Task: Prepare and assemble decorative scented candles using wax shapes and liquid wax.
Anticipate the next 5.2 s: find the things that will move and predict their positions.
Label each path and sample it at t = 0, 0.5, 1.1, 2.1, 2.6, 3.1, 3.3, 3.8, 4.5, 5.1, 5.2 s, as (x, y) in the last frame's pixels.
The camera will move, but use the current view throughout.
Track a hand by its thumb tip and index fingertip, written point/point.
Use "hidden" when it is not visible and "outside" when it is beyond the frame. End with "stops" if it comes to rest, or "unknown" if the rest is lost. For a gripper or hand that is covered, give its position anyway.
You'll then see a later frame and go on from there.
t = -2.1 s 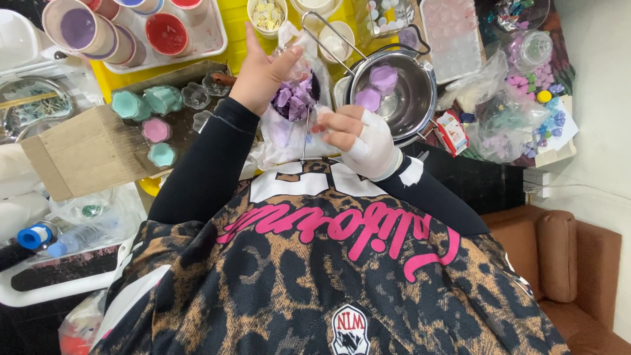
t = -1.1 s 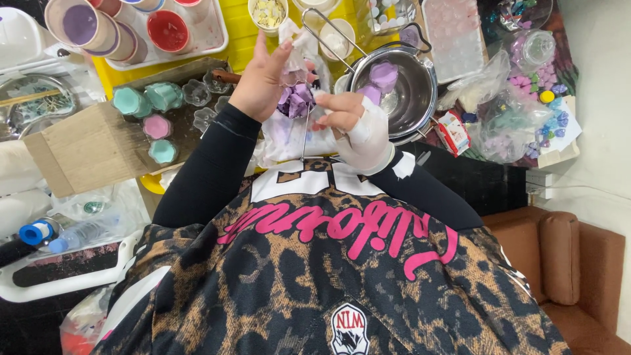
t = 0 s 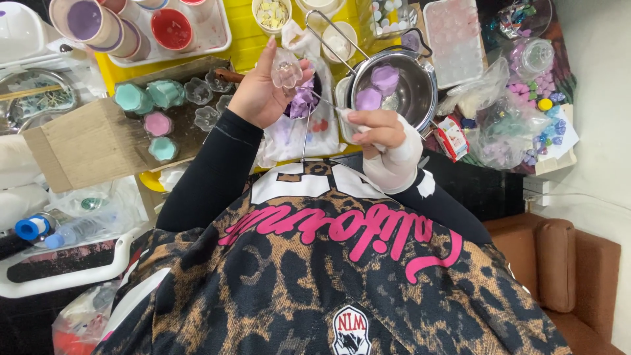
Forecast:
empty clear flower-shaped mold: (286, 72) (290, 82) (290, 81) (236, 152) (217, 144) (223, 132) (219, 133) (212, 130) (201, 126) stops
palette knife with white wrapped handle: (343, 114) (311, 103) (333, 121) (345, 119) (344, 124) (339, 116) (335, 115) (326, 113) (339, 103) (331, 99) (325, 101)
long thin metal spoon: (306, 136) (306, 136) (306, 136) (306, 136) (306, 136) (306, 136) (306, 136) (306, 136) (292, 84) (241, 75) (239, 76)
left hand: (267, 41)/(297, 49) (283, 55)/(262, 52) (276, 42)/(298, 45) (260, 158)/(197, 114) (230, 148)/(208, 133) (239, 140)/(198, 108) (238, 143)/(194, 103) (248, 95)/(239, 75) (290, 116)/(304, 107) (244, 81)/(248, 78) (236, 80)/(240, 76)
right hand: (355, 133)/(364, 136) (327, 127)/(319, 128) (355, 141)/(350, 144) (352, 127)/(359, 128) (352, 132)/(356, 135) (344, 128)/(352, 128) (341, 128)/(348, 126) (332, 129)/(336, 123) (346, 122)/(353, 117) (334, 114)/(338, 109) (327, 118)/(328, 111)

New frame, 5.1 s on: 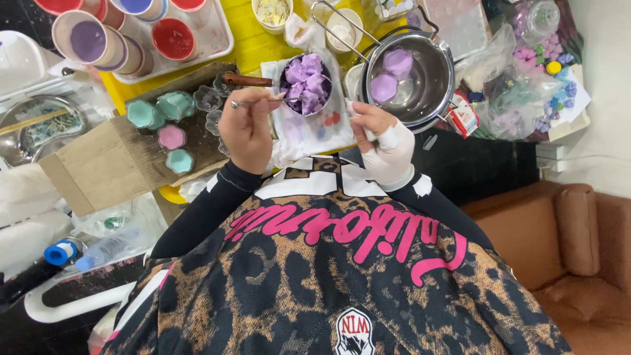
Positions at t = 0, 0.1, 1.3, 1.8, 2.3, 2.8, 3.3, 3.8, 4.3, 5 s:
palette knife with white wrapped handle: (351, 107) (345, 110) (345, 117) (343, 120) (348, 117) (360, 108) (361, 113) (359, 116) (363, 121) (335, 122)
long thin metal spoon: (266, 101) (263, 100) (269, 82) (268, 82) (265, 81) (271, 87) (253, 87) (242, 67) (249, 68) (250, 72)
left hand: (264, 99)/(266, 95) (255, 98)/(258, 93) (260, 74)/(261, 73) (258, 75)/(258, 74) (257, 72)/(257, 71) (263, 83)/(263, 80) (239, 83)/(240, 78) (225, 51)/(225, 49) (238, 56)/(234, 56) (241, 63)/(222, 48)
right hand: (355, 122)/(359, 118) (348, 126)/(349, 120) (350, 125)/(352, 121) (347, 130)/(350, 126) (353, 128)/(357, 122) (373, 113)/(376, 105) (371, 123)/(375, 117) (370, 127)/(376, 121) (375, 135)/(381, 129) (339, 141)/(333, 133)

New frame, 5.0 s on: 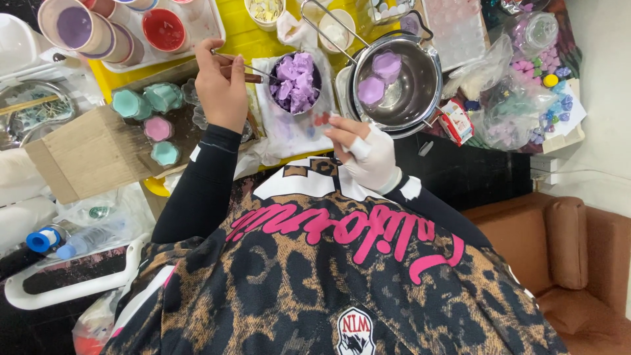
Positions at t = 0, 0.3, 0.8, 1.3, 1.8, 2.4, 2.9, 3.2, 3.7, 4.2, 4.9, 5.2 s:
palette knife with white wrapped handle: (331, 120) (313, 115) (300, 115) (301, 124) (329, 98) stops
long thin metal spoon: (248, 67) (250, 70) (253, 70) (251, 70) (262, 73) (261, 62) stops
flower mold with purple wax: (371, 91) (371, 91) (371, 91) (371, 91) (371, 91) (411, 86) (427, 91) (429, 93) (430, 92) stops
flower mold with purple wax: (385, 66) (385, 66) (385, 66) (385, 66) (385, 66) (385, 66) (414, 66) (416, 68) (422, 70) stops
left hand: (239, 58)/(220, 42) (236, 62)/(220, 45) (243, 64)/(228, 45) (244, 74)/(200, 45) (286, 77)/(277, 64) (410, 105)/(391, 85) (416, 104)/(402, 81) (413, 105)/(406, 85) (417, 110)/(408, 89) (418, 109)/(407, 85) (416, 106)/(405, 79) (418, 108)/(407, 79)
right hand: (335, 140)/(329, 132) (318, 128)/(311, 112) (304, 125)/(299, 108) (314, 132)/(301, 117) (370, 134)/(369, 119) (444, 89)/(445, 75) (441, 79)/(448, 68) (446, 79)/(454, 72) (449, 81)/(455, 73) (443, 84)/(453, 69) (447, 83)/(453, 72) (448, 82)/(455, 74)

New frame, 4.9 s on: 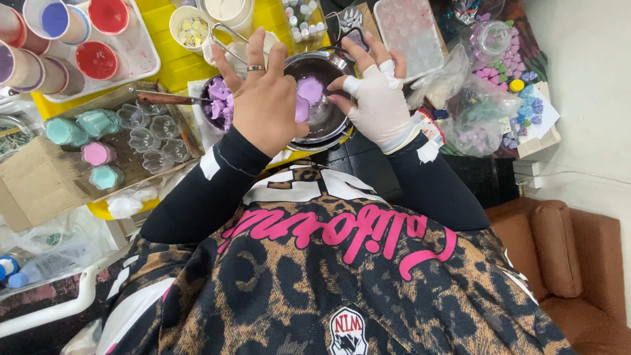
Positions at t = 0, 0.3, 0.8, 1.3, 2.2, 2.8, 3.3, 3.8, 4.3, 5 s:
flower mold with purple wax: (301, 109) (300, 110) (251, 109) (209, 147) (212, 140) (208, 137) (207, 136) (203, 132) (195, 142) (202, 139)
flower mold with purple wax: (310, 90) (310, 90) (310, 90) (310, 90) (295, 72) (298, 70) (299, 70) (239, 120) (233, 135) (238, 125)
left hand: (302, 126)/(283, 103) (303, 129)/(284, 102) (252, 124)/(231, 94) (210, 163)/(193, 137) (208, 153)/(207, 127) (206, 153)/(201, 125) (208, 151)/(201, 123) (219, 144)/(217, 122) (203, 134)/(205, 126) (213, 136)/(208, 121)
right hand: (332, 101)/(334, 92) (332, 101)/(336, 93) (331, 103)/(335, 94) (314, 104)/(323, 83) (290, 88)/(307, 61) (298, 90)/(312, 65) (299, 90)/(313, 68) (241, 137)/(250, 113) (228, 147)/(241, 125) (230, 144)/(246, 112)

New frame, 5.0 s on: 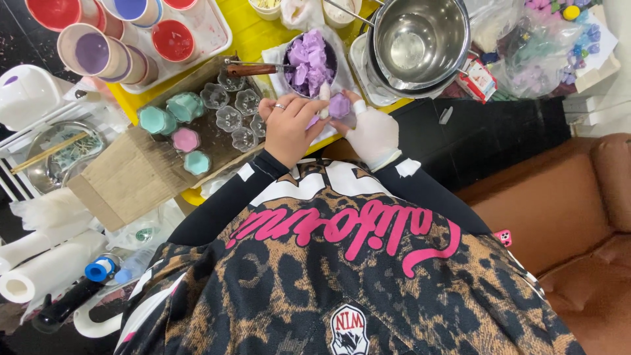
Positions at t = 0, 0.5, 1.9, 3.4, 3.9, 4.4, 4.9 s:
palette knife with white wrapped handle: (324, 94) (324, 94) (362, 113) hidden hidden (362, 98) (338, 99)
flower mold with purple wax: (313, 122) (329, 121) (331, 118) (331, 118) (331, 118) (331, 118) (307, 120)
flower mold with purple wax: (339, 106) (348, 113) hidden hidden hidden (352, 103) (352, 103)
flower mold with pink wax: (185, 139) (185, 139) (221, 134) (430, 49) (423, 55) (436, 43) (436, 43)
left hand: (325, 118)/(324, 104) (343, 119)/(332, 109) (238, 131)/(206, 134) (404, 61)/(429, 30) (404, 56)/(426, 34) (319, 87)/(306, 85) (314, 140)/(300, 112)
right hand: (332, 126)/(347, 91) (340, 123)/(336, 99) (359, 110)/(357, 90) (366, 137)/(356, 112) (364, 140)/(354, 116) (358, 132)/(349, 107) (343, 124)/(334, 106)

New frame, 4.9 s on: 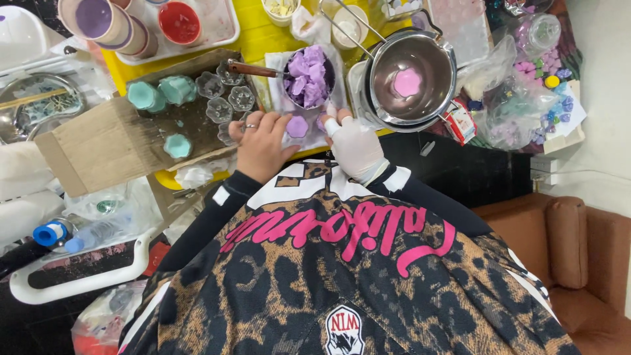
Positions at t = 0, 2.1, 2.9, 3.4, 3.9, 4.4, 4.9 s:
palette knife with white wrapped handle: (330, 111) outside outside outside outside outside hidden
long thin metal spoon: (264, 69) (264, 69) (264, 69) (264, 69) (277, 58) (275, 17) (297, 33)
flower mold with purple wax: (296, 126) (310, 123) (314, 120) (307, 115) (303, 123) (304, 120) (294, 125)
left hand: (299, 148)/(289, 117) (314, 133)/(302, 113) (321, 132)/(303, 113) (316, 128)/(298, 109) (318, 131)/(296, 111) (313, 133)/(301, 112) (301, 135)/(295, 115)
right hand: (329, 136)/(324, 118) outside outside outside (271, 56)/(273, 28) (276, 27)/(281, 18) (296, 32)/(303, 30)

